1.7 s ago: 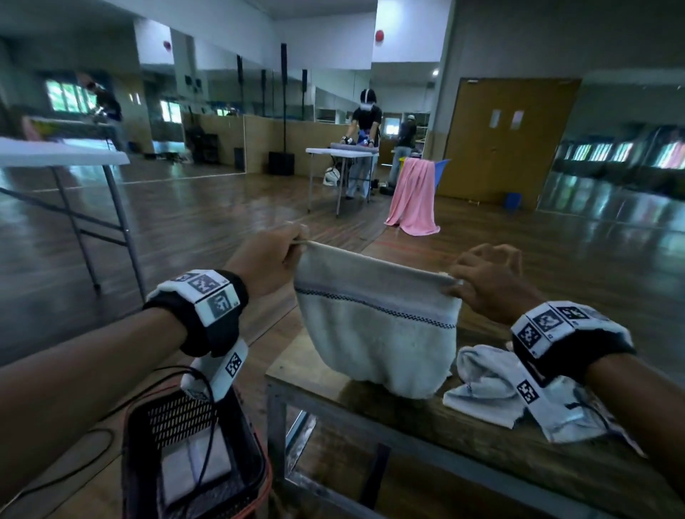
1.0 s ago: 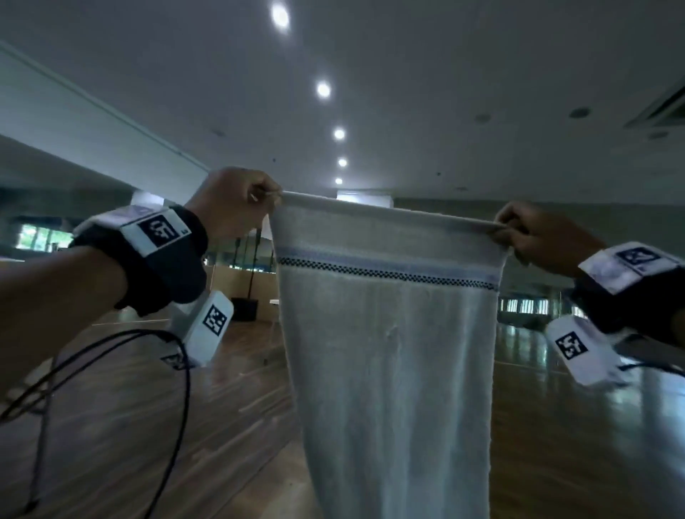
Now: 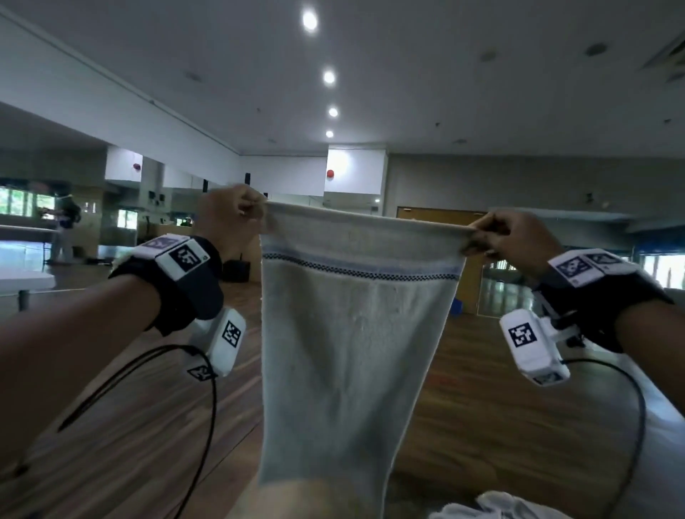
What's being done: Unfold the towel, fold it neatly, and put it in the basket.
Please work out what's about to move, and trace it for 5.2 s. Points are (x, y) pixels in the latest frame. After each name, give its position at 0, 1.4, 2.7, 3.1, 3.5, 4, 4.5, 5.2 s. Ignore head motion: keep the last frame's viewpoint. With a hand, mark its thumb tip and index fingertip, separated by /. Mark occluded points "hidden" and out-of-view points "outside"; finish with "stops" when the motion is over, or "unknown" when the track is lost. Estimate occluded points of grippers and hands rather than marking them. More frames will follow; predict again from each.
white towel with checkered stripe: (348, 342) outside outside outside outside outside outside outside
left hand: (263, 206)/(263, 200) outside outside outside outside outside outside (251, 451)/(259, 445)
right hand: (474, 234)/(471, 233) outside outside outside outside outside outside (465, 485)/(448, 470)

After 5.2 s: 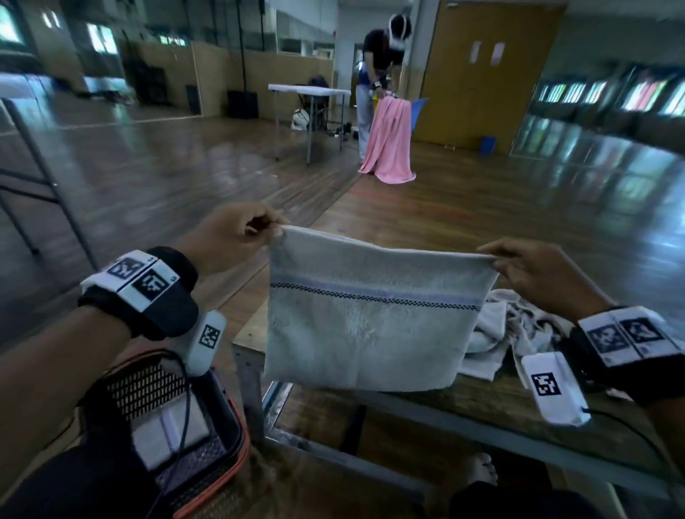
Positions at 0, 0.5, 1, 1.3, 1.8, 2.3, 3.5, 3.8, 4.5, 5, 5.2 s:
white towel with checkered stripe: (369, 316) (383, 339) (370, 284) (361, 273) (353, 347) (350, 367) (353, 349) (362, 276) (356, 325) (353, 331) (353, 336)
left hand: (278, 229)/(285, 225) (274, 239)/(285, 234) (281, 197)/(284, 196) (270, 255)/(274, 255) (269, 338)/(269, 334) (272, 355)/(270, 357) (285, 296)/(291, 298) (286, 270)/(292, 261) (284, 320)/(288, 322) (287, 343)/(286, 342) (298, 354)/(285, 351)
right hand: (495, 264)/(479, 253) (524, 293)/(520, 286) (484, 225)/(475, 218) (454, 283)/(445, 279) (427, 353)/(425, 352) (424, 378)/(423, 379) (425, 321)/(420, 311) (440, 302)/(438, 291) (433, 347)/(425, 349) (423, 361)/(417, 360) (418, 371)/(415, 369)

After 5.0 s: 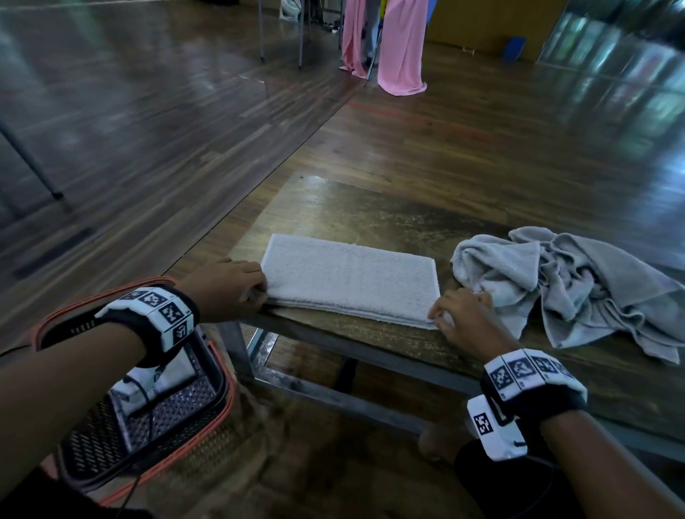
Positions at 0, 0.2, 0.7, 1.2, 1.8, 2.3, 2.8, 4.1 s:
white towel with checkered stripe: (351, 279) (351, 286) (348, 286) (346, 286) (344, 293) (350, 292) (332, 292) (333, 272)
left hand: (268, 293)/(268, 291) (282, 308)/(267, 303) (327, 312)/(338, 309) (329, 296)/(325, 293) (320, 270)/(318, 247) (287, 274)/(283, 250) (253, 290)/(239, 300) (333, 296)/(334, 282)
right hand: (434, 316)/(427, 315) (429, 329)/(425, 326) (408, 329)/(405, 331) (409, 311)/(414, 319) (342, 282)/(353, 259) (419, 309)/(436, 286) (353, 257)/(362, 262) (368, 232)/(364, 239)

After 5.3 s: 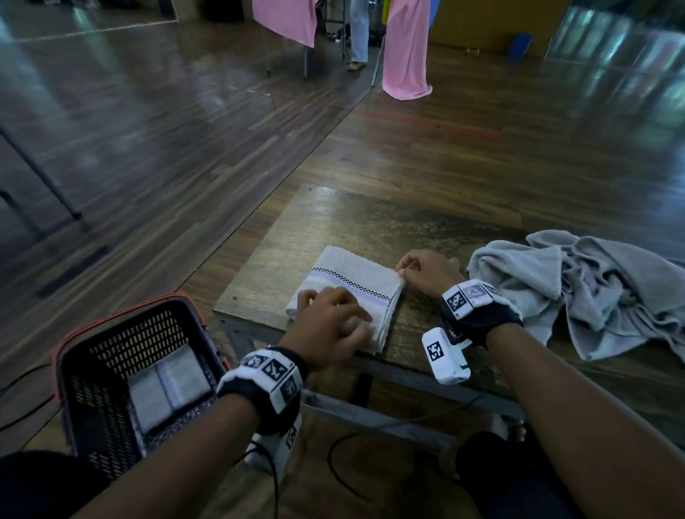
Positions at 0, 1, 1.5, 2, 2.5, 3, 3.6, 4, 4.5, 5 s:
white towel with checkered stripe: (351, 294) (370, 338) (372, 335) (370, 333) (370, 332) (370, 331) (371, 330) (375, 318) (364, 361) outside
left hand: (368, 324)/(369, 322) (352, 300)/(358, 297) (341, 287)/(342, 288) (332, 278)/(337, 275) (367, 319)/(363, 288) (325, 315)/(316, 304) (336, 313)/(319, 330) (340, 301)/(339, 307) (324, 350)/(330, 335) outside
right hand: (403, 268)/(398, 271) (411, 302)/(411, 292) (403, 295)/(402, 295) (406, 292)/(406, 286) (380, 311)/(394, 286) (431, 310)/(446, 282) (398, 320)/(419, 337) (415, 310)/(417, 296) (423, 369)/(406, 344) outside/(321, 496)

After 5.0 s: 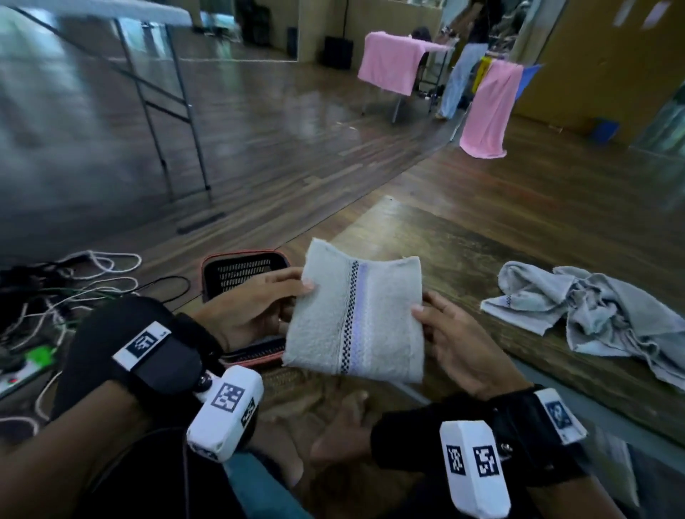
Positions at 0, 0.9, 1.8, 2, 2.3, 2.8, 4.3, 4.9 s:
white towel with checkered stripe: (356, 316) (252, 322) (253, 312) (253, 312) (253, 312) (252, 316) hidden (334, 277)
left hand: (313, 287)/(327, 279) (223, 312)/(225, 312) (227, 303)/(222, 304) (228, 303)/(227, 304) (237, 304)/(226, 293) (241, 307)/(230, 298) (480, 201)/(463, 197) (505, 317)/(504, 315)
right hand: (412, 308)/(401, 289) (274, 304)/(273, 306) (267, 298)/(264, 298) (268, 296)/(267, 296) (259, 292)/(262, 280) (256, 306)/(261, 292) (577, 236)/(574, 235) (543, 330)/(538, 319)

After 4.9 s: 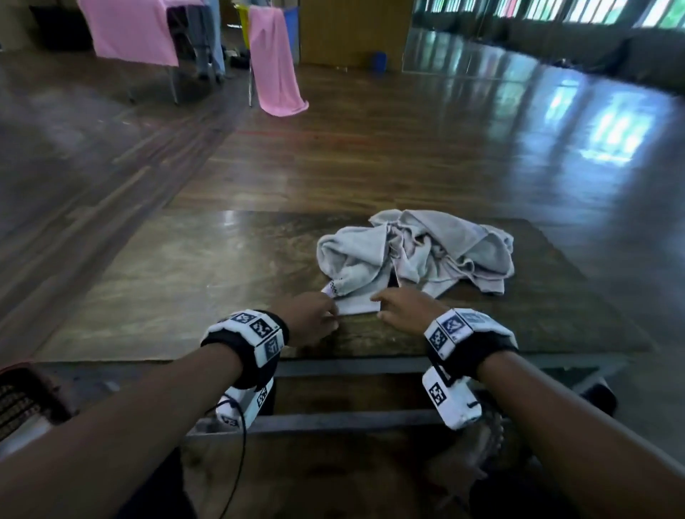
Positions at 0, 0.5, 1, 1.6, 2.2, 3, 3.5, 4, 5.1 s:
white towel with checkered stripe: (356, 265) (356, 278) (371, 253) (344, 243) (215, 260) (223, 222) (270, 112) outside (235, 17)
left hand: (335, 322)/(335, 317) (323, 317)/(323, 322) (335, 194)/(340, 199) (210, 79)/(208, 103) outside outside unknown
right hand: (378, 313)/(371, 298) (373, 325)/(371, 321) (420, 215)/(419, 212) (460, 229)/(455, 237) (222, 91)/(237, 83) (231, 25)/(257, 73) outside unknown

